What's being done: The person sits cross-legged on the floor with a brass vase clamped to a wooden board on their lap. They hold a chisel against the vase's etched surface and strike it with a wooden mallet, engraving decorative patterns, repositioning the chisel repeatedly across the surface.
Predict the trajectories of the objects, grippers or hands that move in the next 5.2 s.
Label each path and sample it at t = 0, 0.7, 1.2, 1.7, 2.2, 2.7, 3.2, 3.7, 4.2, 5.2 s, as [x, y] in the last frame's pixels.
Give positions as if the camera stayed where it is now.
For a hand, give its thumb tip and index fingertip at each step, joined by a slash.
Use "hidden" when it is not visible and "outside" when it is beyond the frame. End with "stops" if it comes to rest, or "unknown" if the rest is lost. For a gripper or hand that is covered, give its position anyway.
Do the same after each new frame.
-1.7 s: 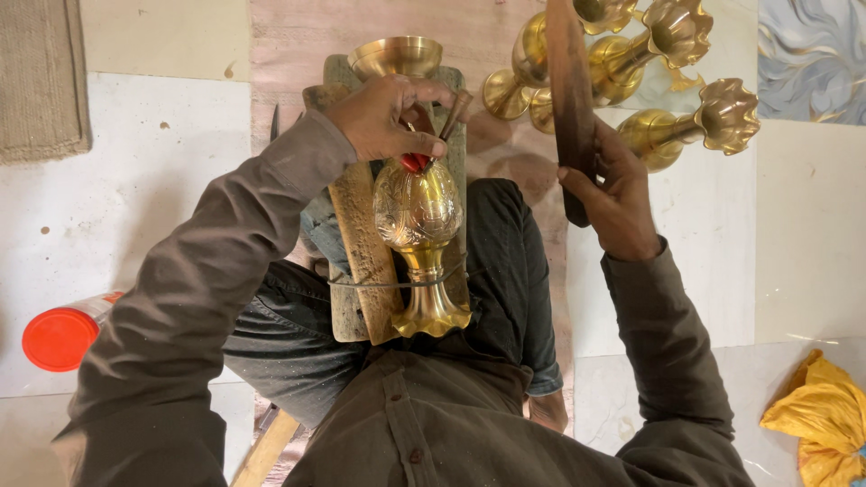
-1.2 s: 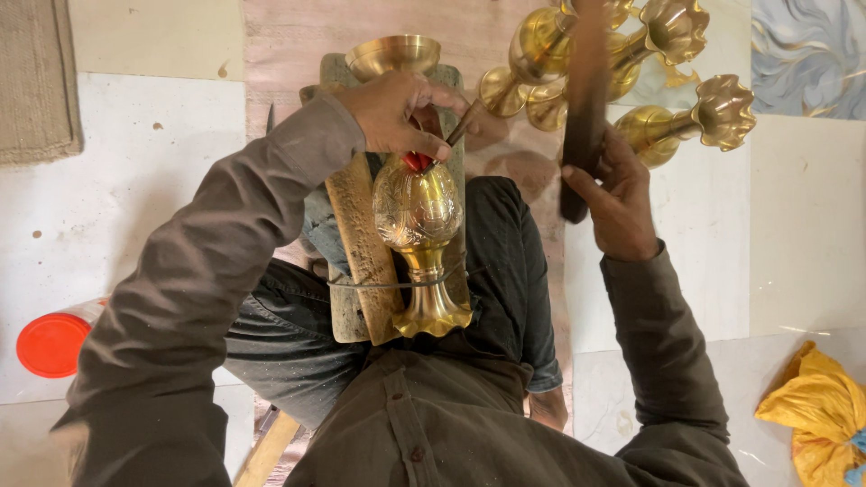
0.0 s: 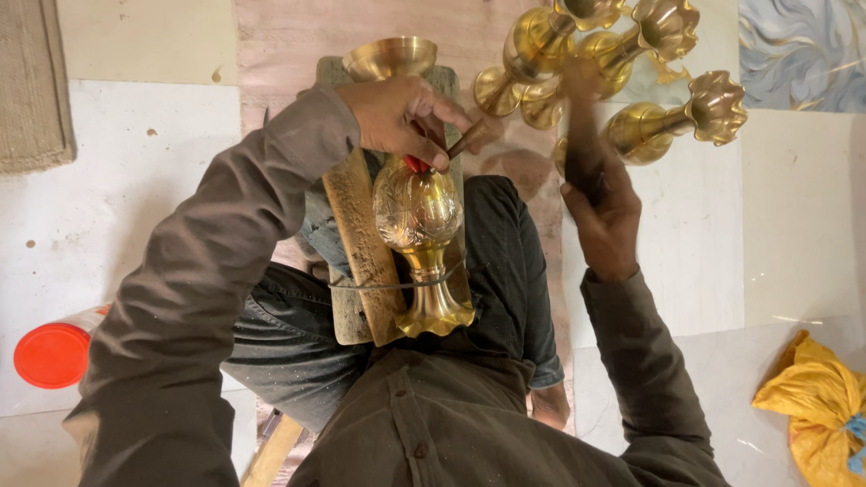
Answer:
wooden stick mallet: [582, 129] [508, 165] [531, 126] [535, 125] [539, 127] [539, 130] [535, 140] [529, 131] [536, 117] [545, 116]
right hand: [566, 189]/[583, 139] [538, 213]/[541, 162] [563, 173]/[569, 118] [558, 173]/[570, 120] [565, 173]/[580, 121] [568, 176]/[581, 125] [569, 188]/[573, 135] [560, 179]/[557, 131] [567, 166]/[574, 111] [570, 162]/[588, 108]

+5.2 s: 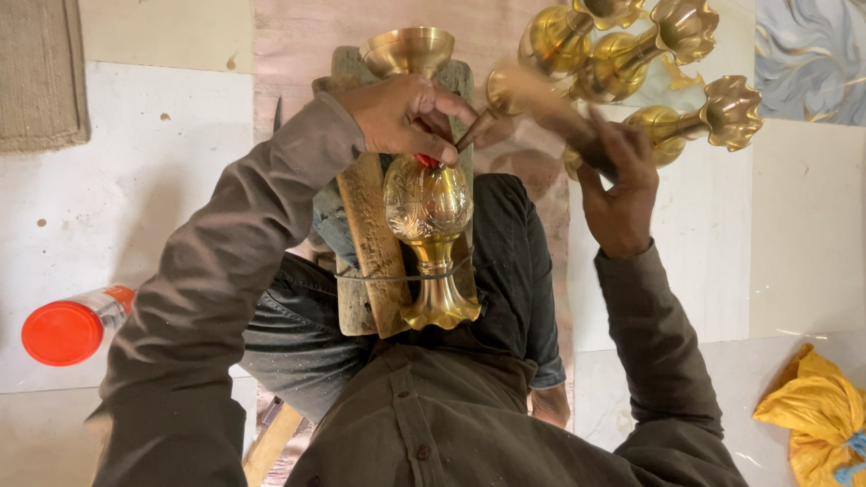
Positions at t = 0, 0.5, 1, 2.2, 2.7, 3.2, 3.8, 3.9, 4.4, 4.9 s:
wooden stick mallet: [558, 116] [522, 157] [548, 118] [570, 117] [566, 115] [572, 105] [619, 90] [543, 117] [523, 156] [616, 86]
right hand: [581, 163]/[601, 110] [548, 198]/[548, 144] [583, 165]/[588, 113] [585, 162]/[584, 116] [563, 172]/[575, 118] [574, 158]/[585, 117] [579, 158]/[593, 110] [581, 163]/[588, 111] [574, 185]/[567, 137] [582, 158]/[603, 96]

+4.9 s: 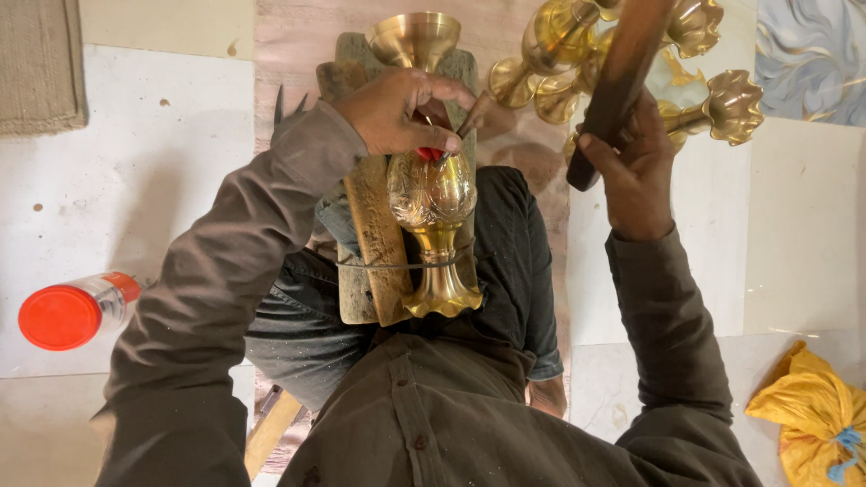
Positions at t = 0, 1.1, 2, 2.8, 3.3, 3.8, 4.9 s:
wooden stick mallet: [620, 78] [521, 147] [546, 105] [624, 80] [643, 73] [615, 114] [487, 237]
small metal chisel: [467, 123] [463, 123] [465, 128] [464, 128] [463, 130] [296, 60] [411, 236]
left hand: [455, 148]/[474, 115] [455, 147]/[468, 104] [452, 156]/[471, 124] [452, 151]/[469, 114] [451, 154]/[468, 113] [329, 97]/[314, 65] [431, 251]/[417, 231]
right hand: [585, 151]/[606, 89] [570, 178]/[556, 128] [587, 150]/[598, 97] [591, 149]/[612, 87] [593, 143]/[615, 78] [584, 187]/[602, 147] [467, 311]/[461, 272]

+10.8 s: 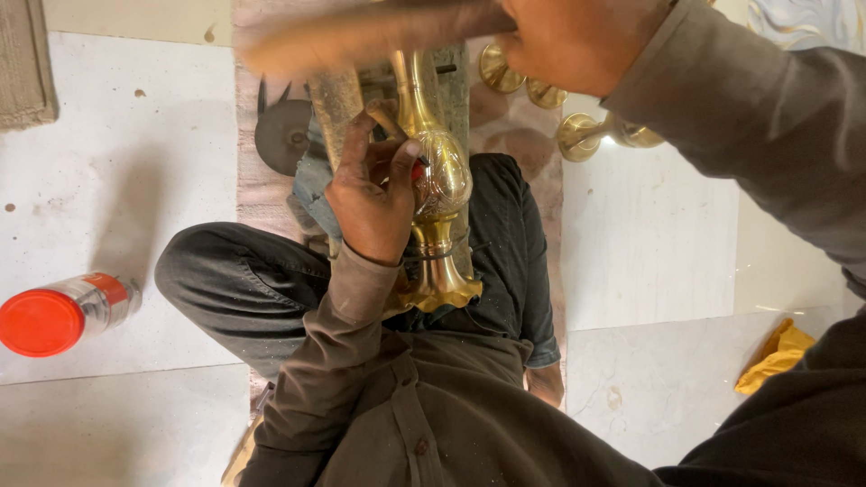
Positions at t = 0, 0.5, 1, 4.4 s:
wooden stick mallet: hidden [410, 55] [415, 68] [425, 73]

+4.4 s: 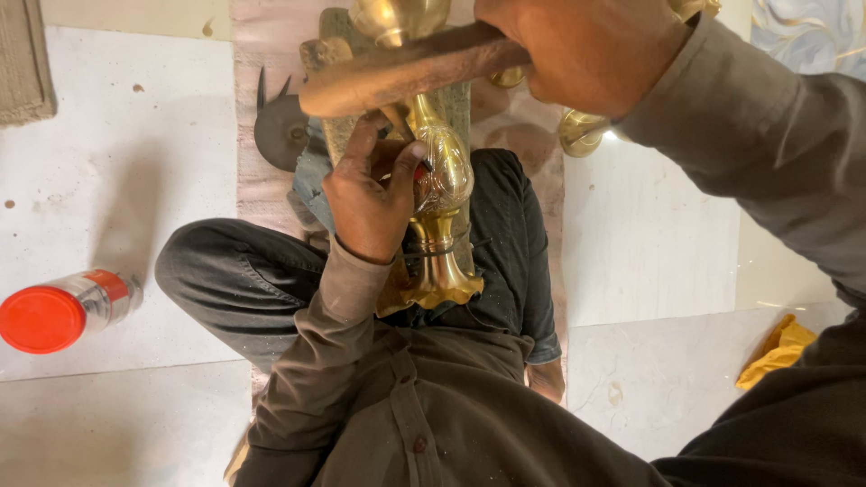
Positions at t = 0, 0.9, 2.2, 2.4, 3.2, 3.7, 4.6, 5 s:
wooden stick mallet: [426, 68] [506, 14] [466, 39] [466, 40] [465, 45] [579, 99] [512, 204] [522, 200]
small metal chisel: [398, 124] [396, 126] [426, 232] [442, 232] [392, 225] [346, 105] [476, 147] [480, 148]
left hand: [417, 146]/[393, 110] [417, 146]/[386, 114] [455, 245]/[444, 221] [464, 243]/[451, 218] [413, 230]/[401, 216] [371, 144]/[355, 97] [450, 172]/[485, 129] [454, 170]/[489, 135]
right hand: [502, 58]/[495, 24] [490, 41]/[491, 19] outside/[440, 1] unknown

